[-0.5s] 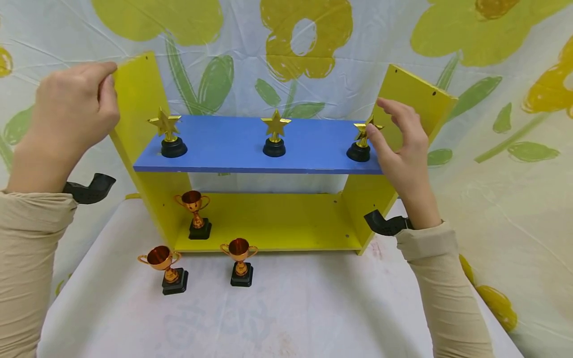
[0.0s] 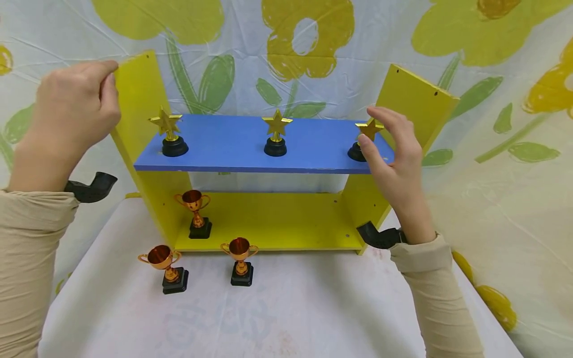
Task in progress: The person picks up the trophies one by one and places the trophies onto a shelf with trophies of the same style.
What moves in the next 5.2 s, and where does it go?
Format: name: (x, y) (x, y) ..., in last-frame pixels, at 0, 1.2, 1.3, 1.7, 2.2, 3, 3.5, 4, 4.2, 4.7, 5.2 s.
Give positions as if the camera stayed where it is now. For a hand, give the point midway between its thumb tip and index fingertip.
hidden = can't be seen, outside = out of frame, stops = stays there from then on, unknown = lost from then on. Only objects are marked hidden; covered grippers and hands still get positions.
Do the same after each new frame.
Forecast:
right hand: (373, 124) (339, 178) (335, 182) (314, 194) (279, 205) (253, 228) (246, 245) (245, 251) (245, 252) (246, 255) (247, 249)

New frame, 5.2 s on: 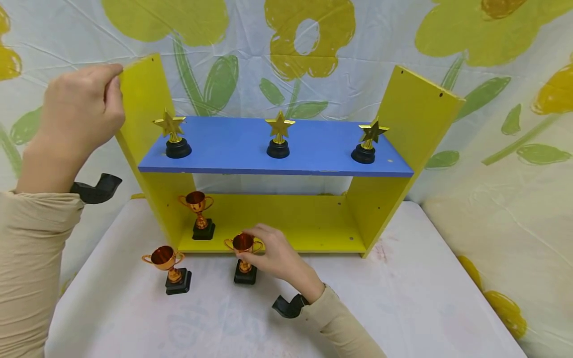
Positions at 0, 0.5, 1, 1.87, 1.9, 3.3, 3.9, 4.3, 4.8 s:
bronze cup trophy: (244, 259) (248, 242) (246, 224) (252, 215) (252, 214) (269, 207) stops
left hand: (126, 71) (130, 67) (136, 62) (127, 65) stops
right hand: (249, 245) (253, 229) (254, 213) (261, 201) (261, 200) (277, 193) (277, 193) (277, 192) (269, 189)

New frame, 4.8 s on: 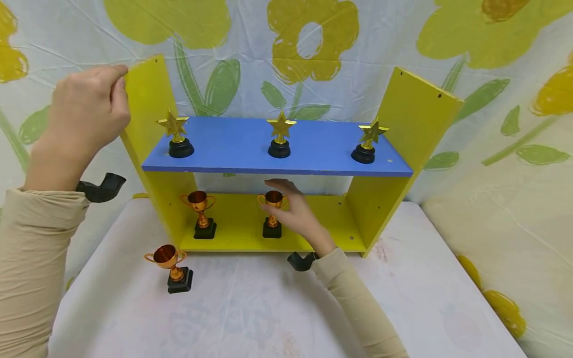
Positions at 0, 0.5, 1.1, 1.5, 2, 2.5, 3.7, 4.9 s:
bronze cup trophy: (173, 268) (173, 268) (173, 268) (173, 268) (173, 268) (173, 268) (173, 269) (192, 263)
right hand: (273, 194) (253, 198) (228, 207) (208, 217) (182, 240) (172, 251) (170, 254) (190, 250)

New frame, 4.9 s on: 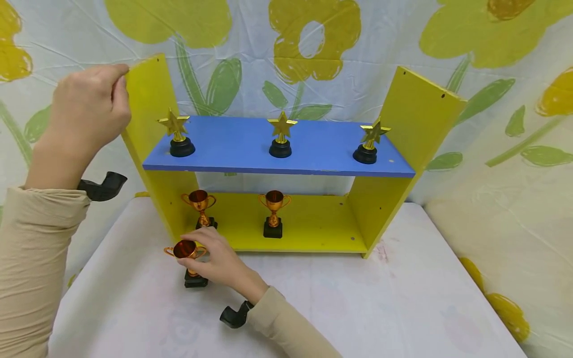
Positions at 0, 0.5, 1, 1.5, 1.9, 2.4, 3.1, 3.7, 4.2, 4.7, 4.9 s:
bronze cup trophy: (191, 264) (198, 265) (208, 263) (221, 259) (232, 258) (246, 256) (266, 254) (284, 252) (299, 249) (313, 243) (318, 240)
right hand: (189, 250) (195, 251) (208, 248) (223, 246) (234, 246) (248, 243) (269, 241) (290, 240) (306, 234) (323, 229) (328, 227)

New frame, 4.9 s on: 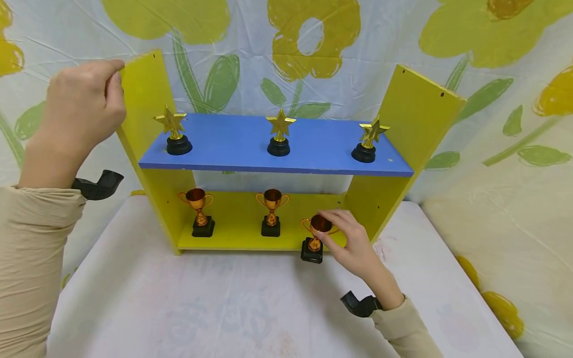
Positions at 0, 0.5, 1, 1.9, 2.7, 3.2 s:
bronze cup trophy: (316, 240) (329, 230) (340, 222) (346, 218) stops
right hand: (326, 226) (341, 216) (354, 207) (361, 202) stops

